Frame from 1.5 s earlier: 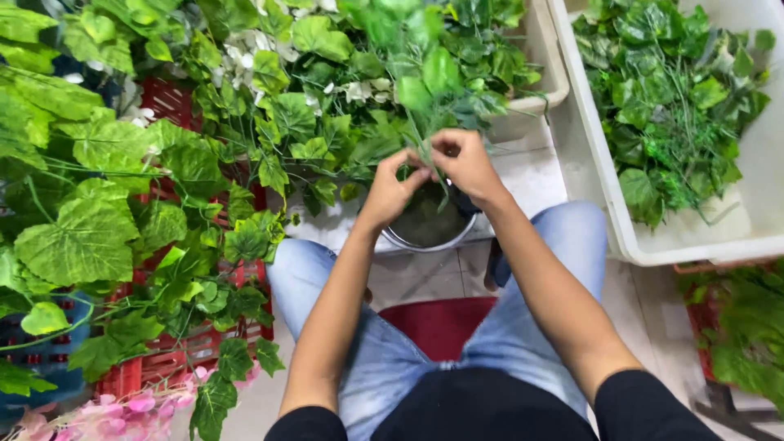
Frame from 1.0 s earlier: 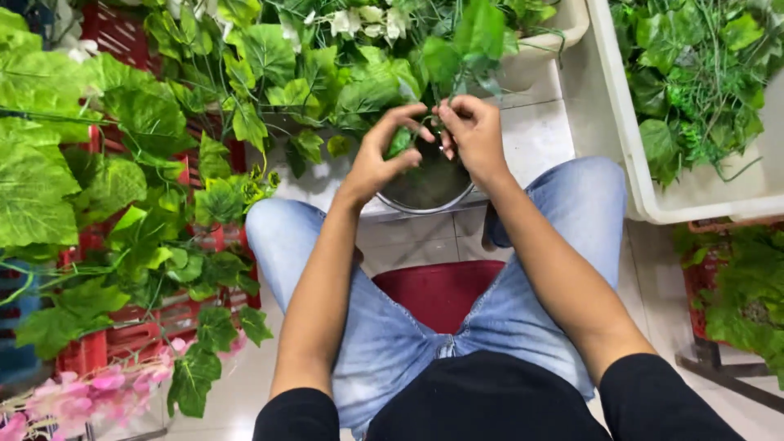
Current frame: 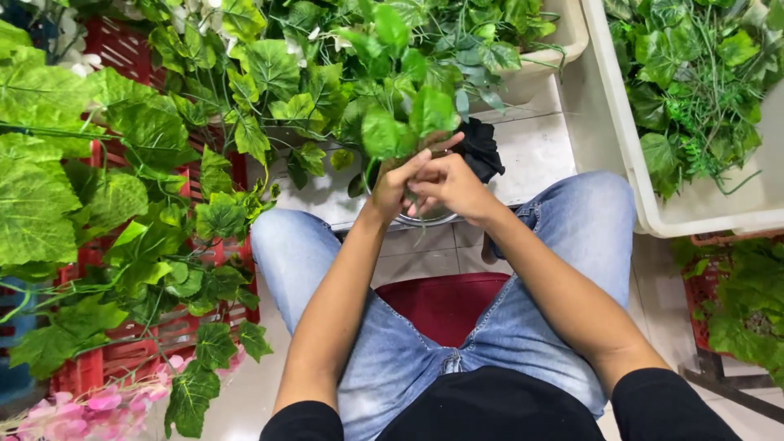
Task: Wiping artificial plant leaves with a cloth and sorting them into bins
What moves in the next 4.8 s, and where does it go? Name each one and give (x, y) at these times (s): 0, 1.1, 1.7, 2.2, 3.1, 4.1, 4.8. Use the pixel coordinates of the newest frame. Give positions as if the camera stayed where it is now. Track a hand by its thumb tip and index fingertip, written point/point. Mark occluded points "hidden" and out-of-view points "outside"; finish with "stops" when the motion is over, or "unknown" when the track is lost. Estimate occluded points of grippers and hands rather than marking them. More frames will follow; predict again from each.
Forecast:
black cloth: (479, 148) (431, 144) (458, 94) (452, 108) (441, 124) (420, 147) (444, 172)
left hand: (431, 150)/(443, 124) (415, 170)/(404, 158) (423, 171)/(420, 129) (420, 171)/(416, 140) (424, 178)/(429, 178) (420, 165)/(414, 147) (429, 153)/(378, 91)
right hand: (407, 185)/(410, 186) (426, 155)/(432, 125) (462, 89)/(466, 62) (463, 102)/(457, 78) (438, 120)/(435, 102) (429, 138)/(435, 114) (441, 158)/(444, 141)

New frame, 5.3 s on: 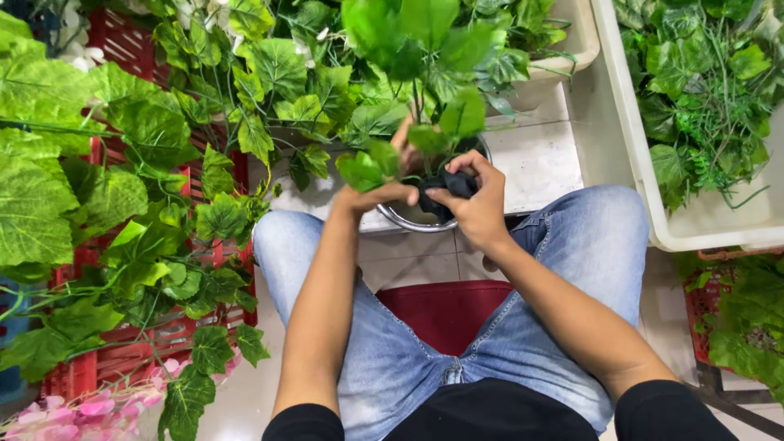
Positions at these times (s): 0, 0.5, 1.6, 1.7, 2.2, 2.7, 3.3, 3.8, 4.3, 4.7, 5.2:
green artificial leafy sprig: (419, 92) (394, 119) (427, 164) (428, 164) (433, 164) (430, 152) (425, 144) (398, 111) (387, 111) (419, 99) (463, 103)
black cloth: (446, 192) (435, 221) (445, 139) (448, 131) (418, 136) (460, 80) (473, 87) (484, 131) (441, 159) (454, 160) (465, 139)
left hand: (432, 200)/(412, 104) (396, 111)/(394, 90) (443, 164)/(439, 125) (443, 163)/(442, 130) (436, 169)/(438, 142) (442, 175)/(432, 115) (435, 159)/(436, 131) (408, 91)/(349, 44) (390, 82)/(341, 62) (422, 98)/(326, 43) (452, 210)/(474, 198)
right hand: (425, 190)/(450, 169) (422, 229)/(423, 203) (458, 141)/(432, 119) (463, 124)/(439, 104) (432, 120)/(418, 108) (462, 72)/(461, 47) (477, 90)/(474, 61) (504, 116)/(507, 95) (421, 173)/(434, 135) (444, 158)/(451, 127) (460, 121)/(464, 117)

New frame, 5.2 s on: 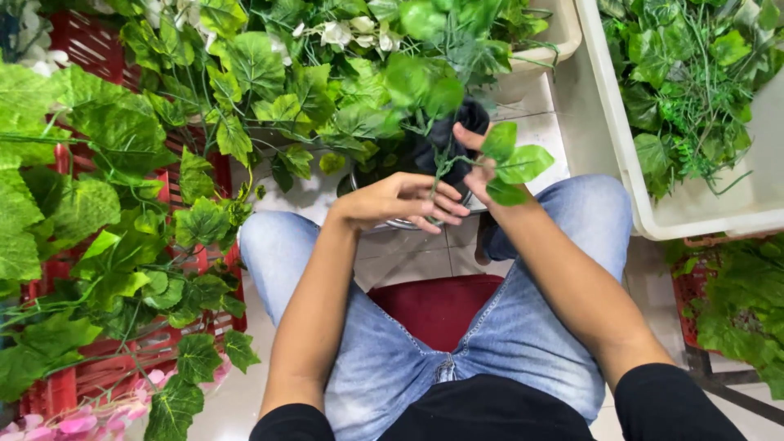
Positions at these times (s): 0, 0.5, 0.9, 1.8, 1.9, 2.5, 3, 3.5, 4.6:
green artificial leafy sprig: (447, 104) (437, 99) (388, 92) (341, 92) (339, 91) (333, 88) (336, 87) (384, 86) (401, 81)
black cloth: (451, 141) (482, 105) (497, 109) (474, 120) (450, 128) (462, 122) (464, 121) (488, 109) (484, 118)
left hand: (438, 214)/(461, 201) (424, 170)/(437, 158) (411, 141)/(421, 118) (394, 134)/(390, 123) (389, 141)/(388, 137) (366, 132)/(366, 128) (369, 133)/(368, 129) (414, 151)/(416, 132) (411, 157)/(382, 111)
right hand: (444, 123)/(448, 118) (512, 84)/(509, 67) (525, 105)/(529, 75) (498, 125)/(500, 108) (453, 145)/(465, 124) (464, 121)/(480, 110) (452, 113)/(467, 104) (506, 109)/(519, 94) (508, 106)/(522, 96)

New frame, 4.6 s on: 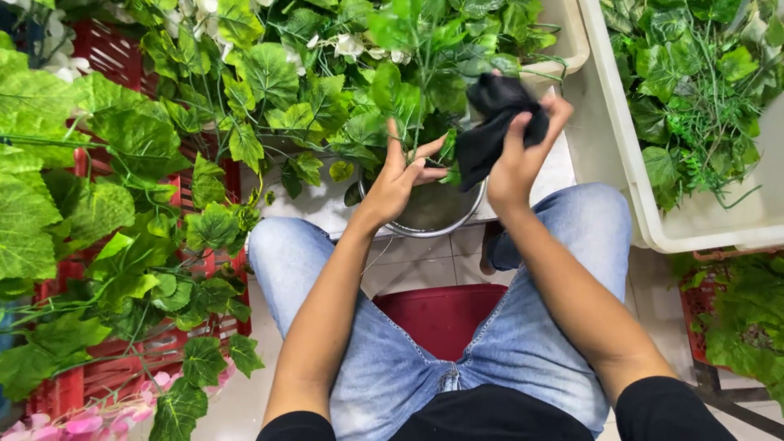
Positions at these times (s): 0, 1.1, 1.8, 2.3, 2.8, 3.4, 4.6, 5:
green artificial leafy sprig: (414, 88) (397, 132) (420, 148) (420, 147) (416, 144) (422, 147) (405, 149) (398, 140)
black cloth: (496, 125) (441, 196) (470, 97) (451, 102) (466, 99) (456, 74) (454, 133) (459, 118)
left hand: (422, 163)/(394, 117) (423, 155)/(416, 145) (431, 158)/(427, 179) (435, 165)/(446, 146) (429, 163)/(435, 145) (435, 164)/(386, 102) (418, 160)/(417, 155) (411, 148)/(410, 152)
right hand: (520, 114)/(534, 104) (418, 184)/(438, 168) (466, 117)/(480, 92) (459, 108)/(464, 86) (473, 111)/(471, 80) (457, 76)/(474, 56) (458, 120)/(464, 102) (462, 113)/(473, 95)

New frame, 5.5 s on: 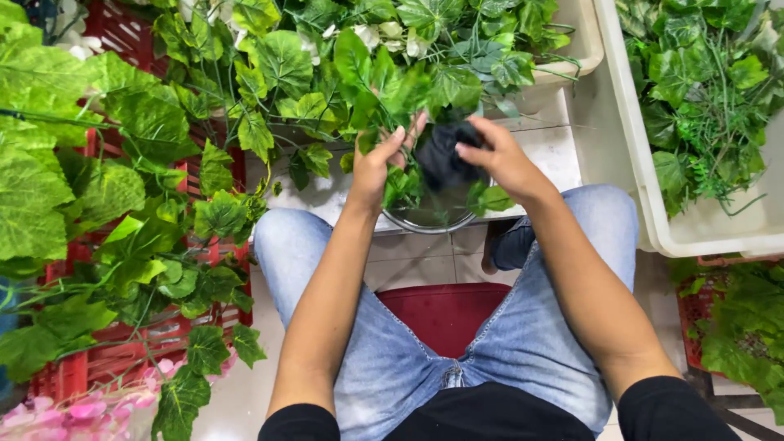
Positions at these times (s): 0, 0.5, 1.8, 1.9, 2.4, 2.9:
green artificial leafy sprig: (392, 116) (387, 107) (472, 76) (477, 84) (453, 74) (503, 53)
black cloth: (450, 154) (438, 163) (472, 113) (477, 113) (474, 117) (508, 105)
left hand: (406, 131)/(396, 101) (405, 123)/(397, 106) (445, 162)/(443, 130) (447, 167)/(444, 132) (441, 156)/(448, 152) (440, 172)/(429, 141)
right hand: (455, 150)/(453, 132) (426, 174)/(429, 144) (470, 124)/(473, 86) (475, 127)/(480, 84) (469, 119)/(486, 86) (509, 107)/(531, 71)

